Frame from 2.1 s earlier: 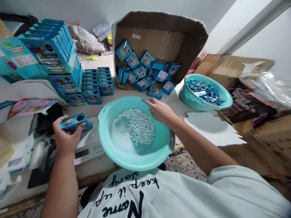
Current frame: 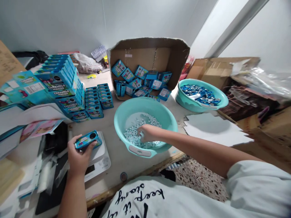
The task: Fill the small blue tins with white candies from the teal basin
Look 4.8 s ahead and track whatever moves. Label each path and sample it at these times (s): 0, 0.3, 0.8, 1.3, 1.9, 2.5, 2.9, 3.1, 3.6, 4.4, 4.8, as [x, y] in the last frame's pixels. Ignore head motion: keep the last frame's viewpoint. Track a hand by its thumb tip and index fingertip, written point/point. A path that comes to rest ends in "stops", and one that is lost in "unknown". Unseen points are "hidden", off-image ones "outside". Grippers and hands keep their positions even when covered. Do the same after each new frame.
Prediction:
small blue candy tin: [88, 142] [104, 137] [147, 120] [145, 121] [145, 123] [142, 121] [141, 121] [141, 121] [139, 121] [142, 120] [138, 119]
handful of white candies: [141, 134] [141, 117] [159, 97] [155, 105] [150, 113] [148, 114] [144, 118] [144, 118] hidden hidden hidden
left hand: [95, 141]/[80, 136] [113, 137]/[99, 130] [153, 122]/[142, 117] [151, 122]/[141, 117] [149, 124]/[141, 118] [147, 123]/[136, 118] [147, 122]/[135, 118] [146, 122]/[135, 118] [146, 123]/[133, 111] [147, 121]/[134, 111] [146, 120]/[132, 110]
right hand: [143, 141]/[139, 137] [140, 123]/[138, 121] [149, 99]/[154, 97] [146, 100]/[152, 101] [147, 106]/[149, 104] [147, 105]/[143, 104] [152, 108]/[142, 105] [155, 108]/[144, 104] [144, 118]/[139, 120] [142, 117]/[139, 119] [146, 111]/[148, 114]

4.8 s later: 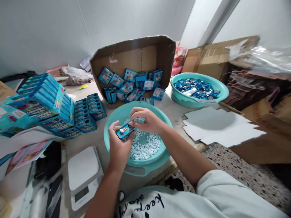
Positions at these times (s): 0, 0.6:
left hand: [133, 130]/[117, 122] [134, 131]/[123, 129]
right hand: [129, 123]/[132, 125] [132, 115]/[132, 120]

